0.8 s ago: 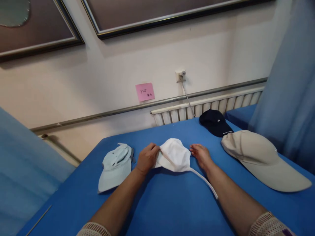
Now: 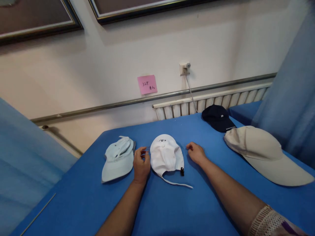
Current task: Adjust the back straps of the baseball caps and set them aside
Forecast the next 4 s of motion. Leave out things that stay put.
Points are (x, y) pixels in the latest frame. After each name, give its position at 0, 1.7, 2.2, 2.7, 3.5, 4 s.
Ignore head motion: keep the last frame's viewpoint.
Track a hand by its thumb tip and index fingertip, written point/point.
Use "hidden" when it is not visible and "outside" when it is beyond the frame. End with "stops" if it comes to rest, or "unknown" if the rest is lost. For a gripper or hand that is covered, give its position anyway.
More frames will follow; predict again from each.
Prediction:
white CK baseball cap: (166, 155) (166, 155) (166, 155) (166, 155) (166, 149) (163, 148)
left hand: (147, 153)/(146, 148) (161, 158)/(164, 154) (161, 158)/(164, 154) (158, 159)/(161, 153) (174, 179)/(175, 176) (172, 167)/(173, 169)

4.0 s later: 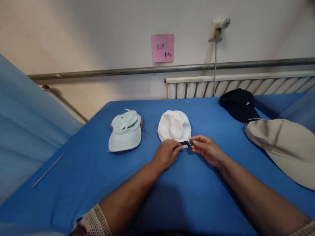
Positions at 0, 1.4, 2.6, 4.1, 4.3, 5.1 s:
right hand: (193, 142)/(191, 140) (185, 145)/(185, 147) (184, 144)/(185, 144) (184, 143)/(184, 148) (185, 143)/(185, 148) (187, 140)/(187, 145)

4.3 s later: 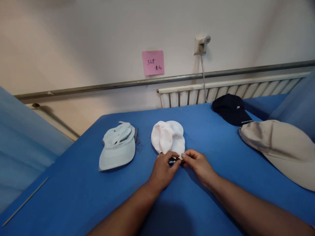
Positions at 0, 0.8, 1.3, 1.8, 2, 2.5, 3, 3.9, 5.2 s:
white CK baseball cap: (168, 138) (170, 136) (170, 135) (170, 136) (170, 136) (170, 135) (175, 136) (178, 143) (172, 157)
left hand: (180, 160)/(180, 159) (180, 158)/(180, 156) (180, 158)/(179, 153) (180, 157)/(177, 152) (179, 157)/(176, 152) (179, 158)/(178, 150) (176, 159)/(178, 153) (165, 147)/(165, 147) (156, 141)/(154, 142)
right hand: (182, 154)/(182, 159) (183, 151)/(184, 156) (184, 150)/(184, 156) (183, 149)/(185, 155) (183, 150)/(185, 153) (185, 151)/(186, 149) (193, 146)/(196, 142) (196, 143)/(198, 135) (192, 170)/(190, 172)

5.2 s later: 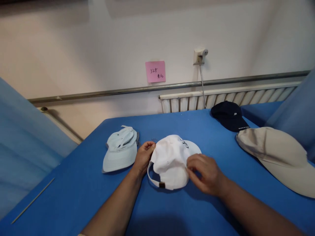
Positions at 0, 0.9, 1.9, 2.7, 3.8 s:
white CK baseball cap: (172, 161) (178, 169) (178, 170) (178, 171) (174, 155)
left hand: (158, 145)/(155, 146) (156, 158)/(152, 162) (162, 166)/(150, 173) (153, 167)/(150, 169) (148, 148)/(148, 148)
right hand: (190, 172)/(188, 174) (201, 149)/(203, 150) (201, 150)/(202, 150) (201, 150)/(202, 151) (200, 149)/(202, 153)

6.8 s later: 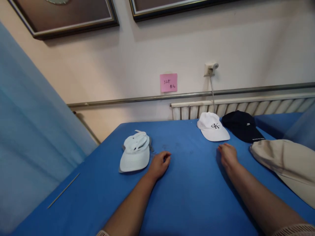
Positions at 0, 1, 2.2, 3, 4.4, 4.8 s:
pale blue baseball cap: (135, 151) (181, 140) (190, 149) (182, 144) (180, 147) (180, 147)
left hand: (169, 157)/(171, 155) (164, 154)/(168, 151) (207, 191)/(207, 177) (182, 166)/(185, 166) (188, 165)/(190, 165) (189, 166)/(191, 167)

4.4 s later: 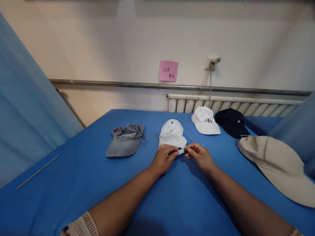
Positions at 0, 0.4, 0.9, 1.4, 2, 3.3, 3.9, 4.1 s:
left hand: (178, 153)/(180, 153) (179, 154)/(181, 156) (179, 155)/(179, 155) (179, 156)/(180, 157) (178, 157)/(180, 153) (179, 156)/(180, 156) (184, 157)/(184, 153) (182, 155)/(183, 152)

